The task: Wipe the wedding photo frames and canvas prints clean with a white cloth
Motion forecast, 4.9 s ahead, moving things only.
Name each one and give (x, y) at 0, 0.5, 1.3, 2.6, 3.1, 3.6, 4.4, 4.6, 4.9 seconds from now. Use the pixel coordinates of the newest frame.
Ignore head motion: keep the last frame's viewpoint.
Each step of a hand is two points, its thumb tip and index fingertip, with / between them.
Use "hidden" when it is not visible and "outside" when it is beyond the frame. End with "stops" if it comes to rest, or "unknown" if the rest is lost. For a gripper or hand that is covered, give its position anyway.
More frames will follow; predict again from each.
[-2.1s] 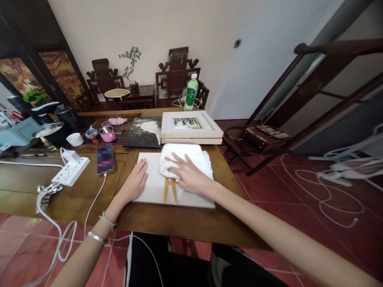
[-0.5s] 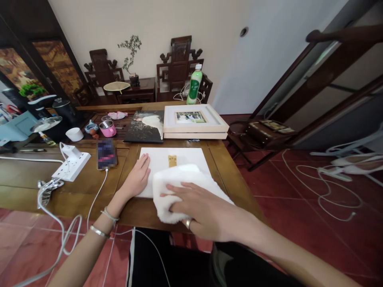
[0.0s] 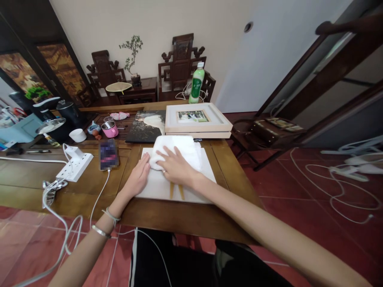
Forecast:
white folded cloth: (176, 154) (184, 183) (176, 149) (203, 150) (224, 200) (203, 149) (225, 205) (212, 168) (202, 150)
left hand: (149, 164)/(151, 155) (149, 165)/(154, 157) (152, 167)/(158, 162) (155, 171)/(157, 162) (154, 170)/(158, 164) (153, 168)/(155, 158) stops
right hand: (165, 170)/(156, 164) (177, 205)/(168, 208) (168, 150)/(159, 150) (206, 165)/(188, 163) (237, 225)/(209, 225) (204, 158)/(188, 156) (244, 235)/(216, 239) (222, 188)/(199, 187) (202, 160)/(186, 156)

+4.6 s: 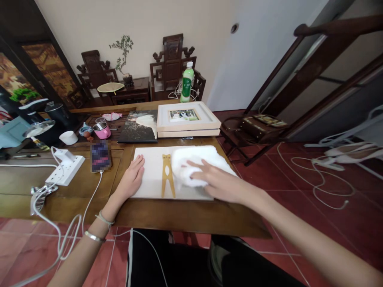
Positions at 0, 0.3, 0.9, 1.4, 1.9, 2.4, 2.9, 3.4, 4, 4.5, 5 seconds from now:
white folded cloth: (202, 166) (193, 148) (206, 189) (184, 156) (191, 184) (181, 155) (181, 186) (172, 153) (180, 175) (150, 150) (195, 149)
right hand: (211, 184)/(191, 184) (193, 158)/(178, 155) (229, 213)/(201, 214) (181, 172)/(165, 167) (198, 207)/(174, 206) (174, 172)/(163, 166) (181, 212)/(163, 210) (161, 169)/(153, 162) (177, 198)/(162, 195) (143, 155)/(135, 156) (192, 149)/(180, 147)

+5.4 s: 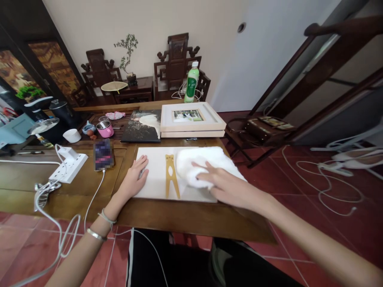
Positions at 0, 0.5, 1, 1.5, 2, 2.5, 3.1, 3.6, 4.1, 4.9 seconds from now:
white folded cloth: (208, 167) (204, 166) (197, 154) (213, 199) (195, 150) (206, 202) (185, 158) (188, 181) (181, 162) (171, 153)
right hand: (215, 187)/(197, 187) (215, 186)/(197, 186) (200, 164)/(185, 163) (225, 229)/(211, 233) (187, 163)/(175, 158) (216, 236)/(190, 235) (178, 176)/(164, 169) (187, 205)/(167, 201) (169, 181)/(160, 176) (159, 168)/(151, 161)

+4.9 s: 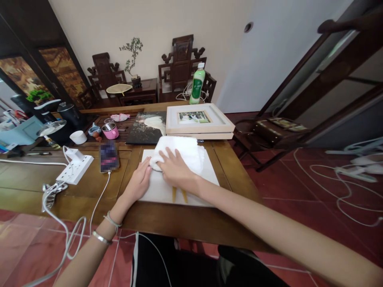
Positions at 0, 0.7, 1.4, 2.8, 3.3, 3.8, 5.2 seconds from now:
white folded cloth: (178, 155) (190, 181) (180, 148) (207, 153) (230, 210) (204, 150) (199, 186)
right hand: (165, 170)/(157, 163) (191, 201)/(177, 205) (172, 155)/(162, 158) (208, 168)/(192, 167) (258, 246)/(228, 250) (200, 165)/(185, 161) (194, 214)/(175, 205)

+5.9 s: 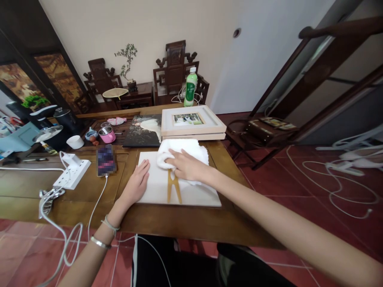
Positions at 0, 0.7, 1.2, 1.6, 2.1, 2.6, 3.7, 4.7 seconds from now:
white folded cloth: (183, 158) (184, 198) (174, 153) (181, 193) (181, 161) (168, 191) (177, 152) (222, 208)
left hand: (149, 173)/(153, 163) (148, 174)/(153, 164) (149, 173)/(153, 164) (147, 173)/(152, 164) (147, 172)/(149, 161) (139, 168)/(143, 156) (148, 176)/(154, 166) unknown
right hand: (177, 169)/(165, 164) (188, 223)/(171, 229) (166, 168)/(156, 162) (173, 223)/(159, 218) (173, 176)/(162, 171) (160, 223)/(153, 219) (172, 157)/(165, 161) (236, 232)/(219, 245)

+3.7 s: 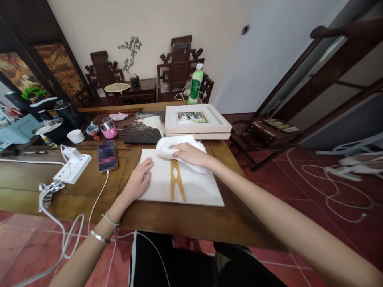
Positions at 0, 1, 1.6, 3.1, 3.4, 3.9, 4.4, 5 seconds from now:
white folded cloth: (181, 150) (227, 208) (205, 151) (224, 214) (205, 171) (194, 176) (192, 170) (189, 189)
right hand: (176, 155)/(168, 158) (240, 232)/(223, 245) (201, 164)/(190, 162) (254, 249)/(222, 251) (202, 181)/(187, 179) (191, 203)/(174, 196) (196, 192)/(178, 190) (182, 221)/(165, 211)

